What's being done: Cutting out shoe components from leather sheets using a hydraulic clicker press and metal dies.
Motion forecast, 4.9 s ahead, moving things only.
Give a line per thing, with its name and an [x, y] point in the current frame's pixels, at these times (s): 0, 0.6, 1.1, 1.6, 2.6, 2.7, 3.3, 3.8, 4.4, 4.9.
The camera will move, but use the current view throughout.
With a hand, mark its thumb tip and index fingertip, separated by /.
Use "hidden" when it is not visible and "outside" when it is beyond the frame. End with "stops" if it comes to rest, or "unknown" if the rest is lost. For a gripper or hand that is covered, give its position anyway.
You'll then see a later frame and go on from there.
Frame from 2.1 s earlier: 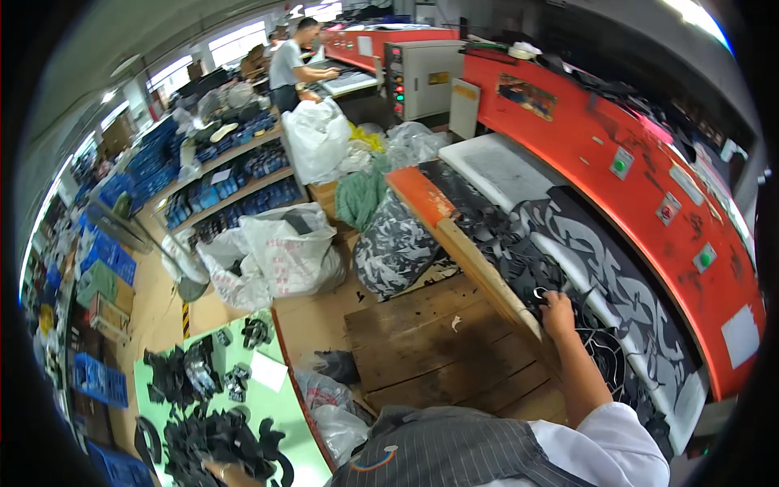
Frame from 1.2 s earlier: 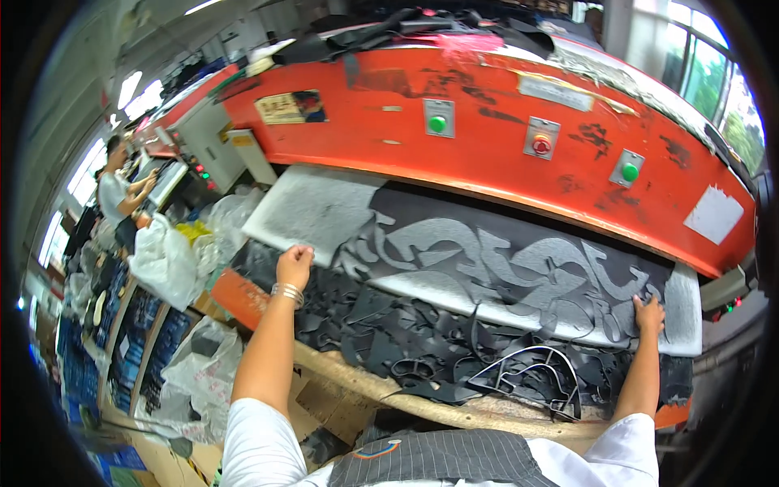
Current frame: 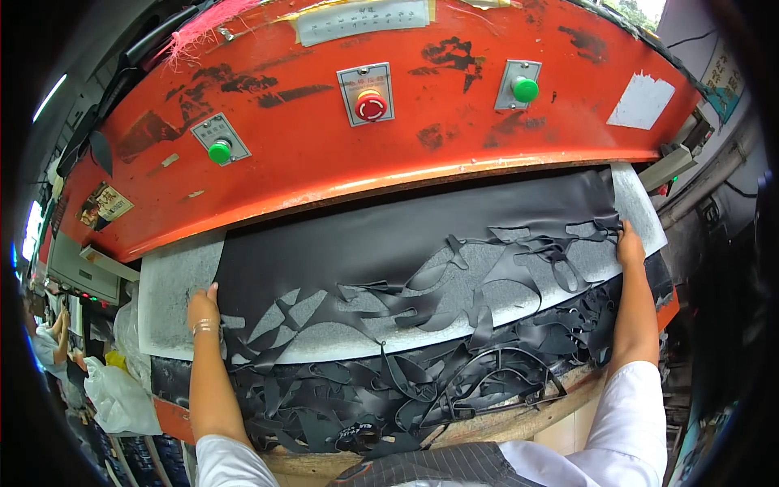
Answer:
large curved metal cutting die: [502, 380] [502, 380] [502, 380] [502, 380] [493, 403] [517, 419] [294, 284] [297, 279] [287, 284] [282, 308]
black leather sheet: [414, 253] [426, 254] [403, 271] stops
sliding press table with white cutting board: [408, 341] [408, 341] [408, 341] [408, 341] [408, 341] [408, 341] [408, 341] [408, 341] [366, 334] [391, 332]
left hand: [215, 283]/[207, 297] [297, 339]/[274, 320] [279, 436]/[273, 419] [318, 409]/[295, 366] [265, 312]/[260, 289] [260, 309]/[253, 286] [262, 311]/[247, 293] [251, 278]/[245, 262] [241, 279]/[233, 268] [236, 305]/[235, 302]
right hand: [620, 231]/[623, 223] [541, 270]/[555, 241] [579, 327]/[585, 308] [524, 392]/[541, 352] [501, 382]/[519, 380] [506, 405]/[526, 391] [337, 320]/[310, 294] [325, 315]/[330, 288] [315, 319]/[323, 303] [439, 283]/[489, 236]

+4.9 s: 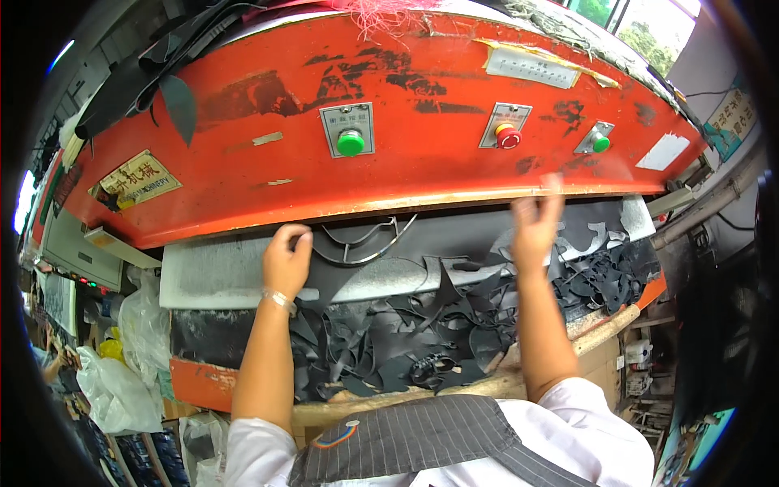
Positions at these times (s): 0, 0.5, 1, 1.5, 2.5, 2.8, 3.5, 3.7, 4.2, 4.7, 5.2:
large curved metal cutting die: [362, 239] [350, 239] [339, 240] [327, 241] [416, 208] [406, 211] [404, 209] [401, 209] [403, 209] [463, 228] [463, 228]
sliding press table with white cutting board: [408, 292] [408, 292] [417, 308] [410, 294] [410, 294] [410, 294] [410, 294] [410, 294] [422, 288] [463, 283] [439, 327]
left hand: [311, 235]/[308, 233] [413, 291]/[394, 305] [396, 406]/[389, 407] [352, 311]/[344, 299] [350, 240]/[339, 217] [341, 242]/[339, 229] [329, 238]/[326, 228] [329, 239]/[325, 229] [327, 238]/[324, 230] [390, 178]/[381, 185] [386, 404]/[379, 405]
right hand: [522, 203]/[550, 176] [620, 191]/[647, 179] [489, 403]/[492, 384] [358, 258]/[338, 257] [447, 195]/[454, 195] [437, 195]/[442, 192] [453, 243]/[457, 206] [452, 245]/[456, 207] [452, 246]/[456, 208] [631, 144]/[641, 140] [479, 400]/[481, 375]

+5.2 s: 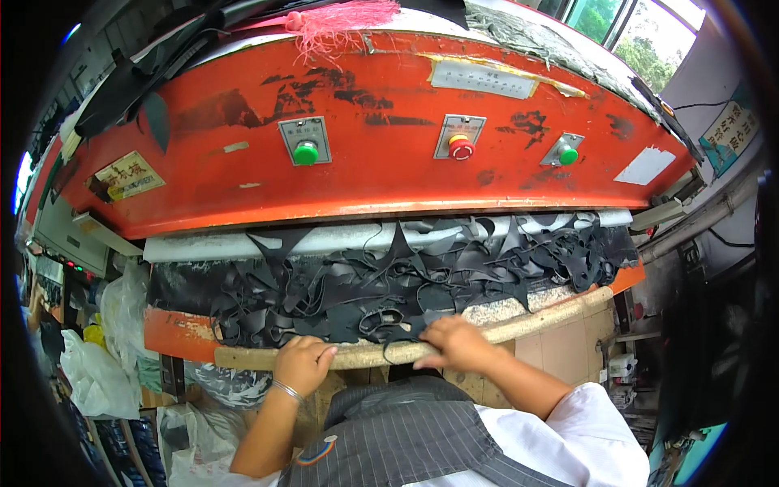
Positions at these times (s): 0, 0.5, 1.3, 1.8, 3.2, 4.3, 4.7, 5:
large curved metal cutting die: [394, 181] [394, 181] [355, 149] [443, 183] [445, 167] [449, 176] [457, 182] [455, 180]
sliding press table with white cutting board: [396, 286] [392, 267] [403, 273] [403, 273] [403, 273] [428, 271] [420, 270] [420, 270]
left hand: [332, 344]/[327, 347] [336, 348]/[326, 349] [315, 192]/[315, 169] [407, 246]/[407, 227] [422, 210]/[412, 197] [425, 212]/[415, 197] [341, 168]/[342, 167] [294, 147]/[288, 160]
right hand: [423, 355]/[425, 330] [422, 361]/[421, 337] [380, 159]/[367, 170] [440, 233]/[446, 201] [471, 199]/[481, 167] [466, 204]/[477, 184] [521, 162]/[539, 142] [557, 112]/[581, 98]

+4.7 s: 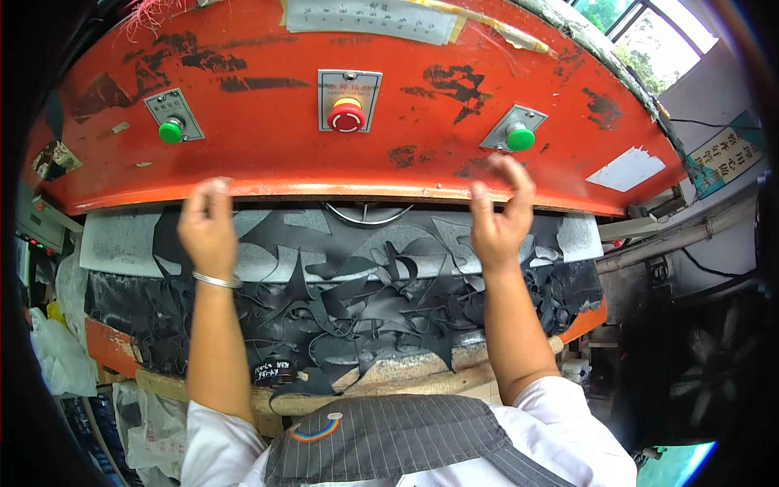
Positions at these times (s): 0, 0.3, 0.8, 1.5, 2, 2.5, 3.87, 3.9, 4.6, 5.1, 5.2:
large curved metal cutting die: [368, 213] [364, 210] [359, 204] [352, 197] [374, 200] [414, 153] [413, 180] [412, 182] hidden hidden hidden
sliding press table with white cutting board: [347, 292] [347, 292] [350, 301] [356, 288] [356, 288] [356, 288] [374, 282] [374, 281] [387, 317] [403, 305] [398, 297]
left hand: [219, 189]/[224, 186] [143, 173]/[142, 189] [384, 402]/[375, 390] [375, 327]/[368, 318] [354, 270]/[352, 260] [348, 211]/[336, 186] [337, 199]/[335, 190] [337, 200]/[335, 190] [237, 233]/[225, 259] [409, 382]/[402, 379] [410, 382]/[402, 380]
right hand: [465, 191]/[497, 163] [531, 123]/[576, 105] [416, 402]/[407, 381] [359, 209]/[340, 206] [326, 194]/[316, 196] [449, 162]/[465, 155] [456, 215]/[463, 179] [455, 215]/[463, 179] [472, 248]/[490, 232] [433, 381]/[430, 373] [434, 381]/[432, 375]

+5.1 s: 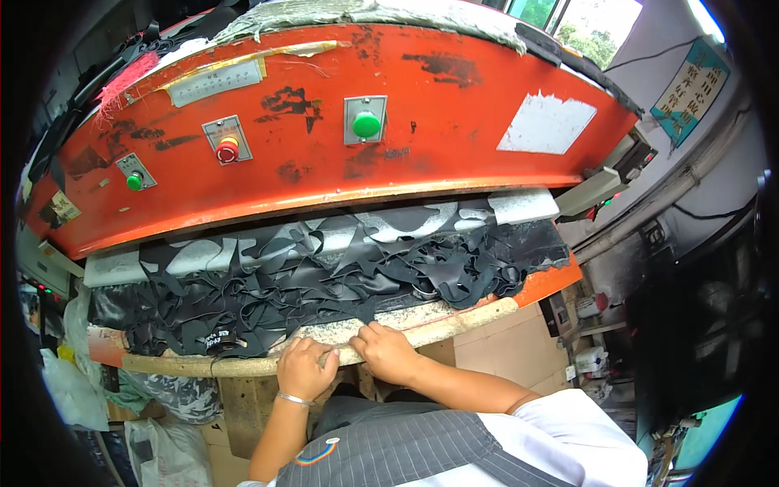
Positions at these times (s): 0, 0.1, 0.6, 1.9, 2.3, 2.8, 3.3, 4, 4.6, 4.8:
large curved metal cutting die: hidden hidden [322, 181] [433, 200] [406, 185] [407, 185] [413, 182] hidden hidden hidden
sliding press table with white cutting board: [331, 286] [327, 279] [357, 262] [357, 262] [357, 262] [357, 262] [357, 262] [357, 262] [344, 287] [353, 280]
left hand: [334, 353]/[329, 351] [335, 353]/[328, 353] [280, 207]/[258, 182] [435, 235]/[439, 225] [384, 201]/[380, 196] [384, 200]/[381, 196] [388, 203]/[386, 197] [154, 166]/[162, 170] [359, 335]/[353, 339] [381, 340]/[376, 341]
right hand: [363, 356]/[359, 348] [363, 355]/[360, 349] [369, 320]/[354, 303] [471, 234]/[454, 203] [454, 198]/[432, 182] [432, 210]/[438, 176] [430, 209]/[448, 192] [388, 158]/[407, 127] [414, 355]/[411, 326] [425, 348]/[419, 328]

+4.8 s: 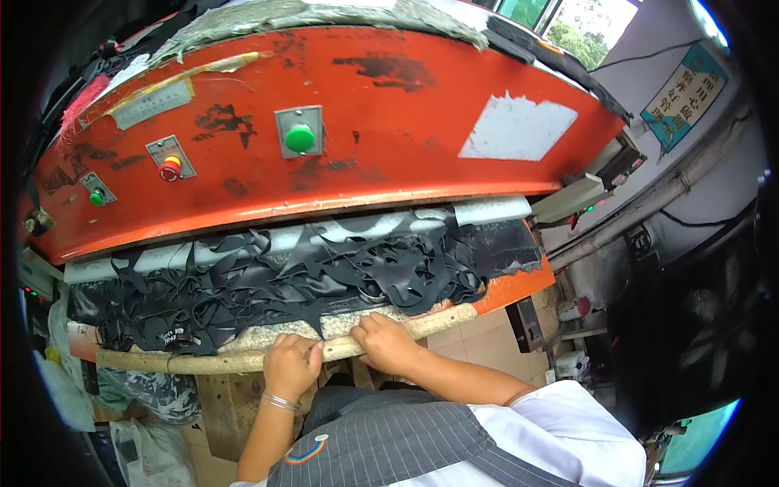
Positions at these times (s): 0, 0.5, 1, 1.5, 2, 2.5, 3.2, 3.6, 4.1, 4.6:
large curved metal cutting die: hidden [380, 167] [375, 171] [338, 248] [274, 470] outside outside outside outside outside
sliding press table with white cutting board: [304, 286] [324, 263] [246, 307] stops
left hand: [320, 347]/[316, 347] [332, 326]/[324, 332] [343, 253]/[346, 249] [316, 308]/[319, 277] [263, 470]/[277, 436] outside outside outside outside outside
right hand: [365, 356]/[359, 337] [375, 273]/[364, 243] [363, 213]/[353, 178] [368, 337]/[340, 296] [323, 476]/[289, 465] outside outside outside outside outside

